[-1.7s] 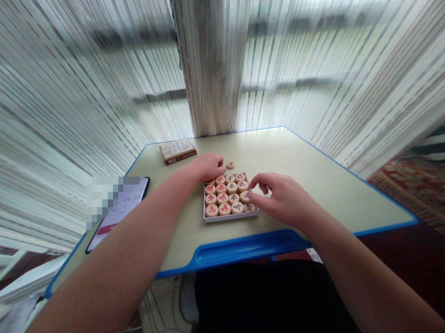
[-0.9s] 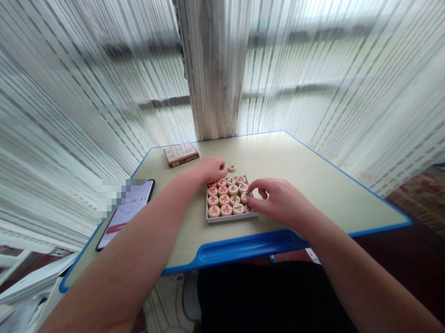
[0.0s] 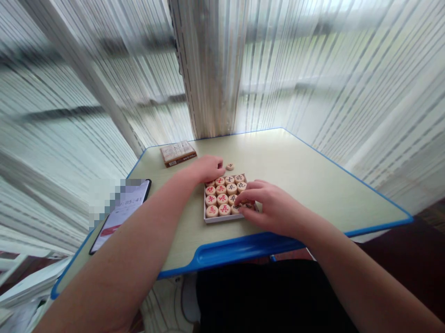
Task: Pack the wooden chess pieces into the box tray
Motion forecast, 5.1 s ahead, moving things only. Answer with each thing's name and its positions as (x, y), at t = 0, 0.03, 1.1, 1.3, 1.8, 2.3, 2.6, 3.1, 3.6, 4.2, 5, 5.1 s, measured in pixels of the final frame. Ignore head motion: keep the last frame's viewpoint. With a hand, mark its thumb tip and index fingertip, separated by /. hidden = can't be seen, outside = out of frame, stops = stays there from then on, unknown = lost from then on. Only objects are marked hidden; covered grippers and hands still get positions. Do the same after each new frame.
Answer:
round wooden chess piece: (229, 166) (229, 166) (231, 168) (227, 168) (236, 165) (235, 174) (235, 184) (233, 197) stops
left hand: (225, 170)/(220, 171) (225, 170)/(220, 171) (218, 170)/(220, 168) (220, 165)/(219, 166) (219, 169)/(221, 164) stops
right hand: (241, 208)/(234, 207) (240, 208)/(235, 207) (239, 166)/(232, 172) (244, 167)/(236, 167) (238, 166)/(234, 163) (235, 175)/(232, 173) (238, 185)/(233, 185) (238, 197)/(231, 199) (237, 200)/(233, 199) (240, 207)/(233, 209) (243, 205)/(241, 207) (237, 193)/(238, 197)

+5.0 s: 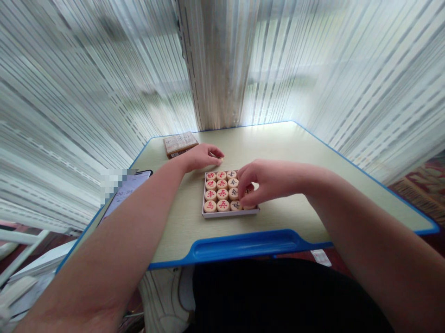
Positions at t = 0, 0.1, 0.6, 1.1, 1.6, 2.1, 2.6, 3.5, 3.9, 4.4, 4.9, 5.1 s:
white box tray of chess pieces: (229, 194) (229, 194) (229, 194) (229, 194) (229, 194) (229, 194) (229, 194) (229, 194) (229, 194) (229, 180) (229, 171) (228, 168)
round wooden chess piece: (220, 160) (221, 159) (234, 152) (234, 150) (236, 153) (238, 154) (235, 204) (229, 168) stops
left hand: (224, 164)/(224, 158) (225, 161)/(225, 156) (233, 156)/(240, 144) (235, 153)/(238, 152) (231, 159)/(236, 154) (231, 153)/(232, 150) (224, 146)/(230, 146) (226, 147)/(223, 148) (224, 143)/(221, 146) (215, 141)/(215, 142) (223, 144)/(223, 145) (223, 146)/(224, 146)
right hand: (244, 202)/(242, 204) (238, 189)/(239, 192) (237, 154)/(235, 152) (237, 154)/(238, 151) (236, 159)/(239, 152) (239, 160)/(236, 153) (241, 206)/(235, 210) (242, 210)/(222, 176) (246, 217)/(220, 168) (242, 201)/(226, 162) (240, 189)/(229, 153) (239, 184)/(230, 149)

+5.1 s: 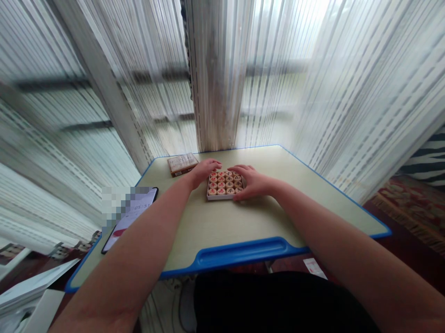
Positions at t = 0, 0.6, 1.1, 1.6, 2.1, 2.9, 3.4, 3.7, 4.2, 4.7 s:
printed brown box lid: (182, 165) (182, 165) (182, 165) (182, 165) (182, 165) (181, 166) (209, 149) (228, 165) (223, 173) (223, 177)
left hand: (221, 166)/(222, 166) (216, 159)/(220, 162) (208, 159)/(202, 148) (205, 160)/(199, 147) (205, 160)/(196, 153) (202, 163)/(200, 160) (208, 150)/(210, 144) (222, 164)/(229, 151) (213, 164)/(214, 158) (212, 158)/(215, 164)
right hand: (235, 199)/(227, 169) (231, 192)/(228, 165) (232, 172)/(232, 154) (237, 163)/(235, 148) (239, 159)/(236, 148) (229, 164)/(231, 153) (247, 152)/(244, 144) (242, 152)/(236, 150) (230, 169)/(232, 167) (230, 176)/(227, 168)

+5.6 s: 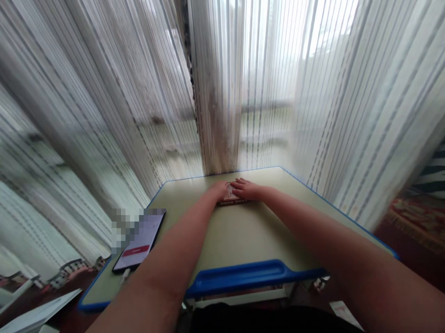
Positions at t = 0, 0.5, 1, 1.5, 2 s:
printed brown box lid: (233, 193) (267, 175) (275, 173) (277, 172) (285, 172)
left hand: (230, 185)/(230, 185) (259, 173)/(257, 173) (265, 164)/(263, 168) (262, 160)/(261, 165) (224, 171)/(228, 176)
right hand: (234, 194)/(229, 189) (267, 173)/(265, 168) (279, 169)/(275, 167) (282, 163)/(278, 163) (259, 161)/(253, 159)

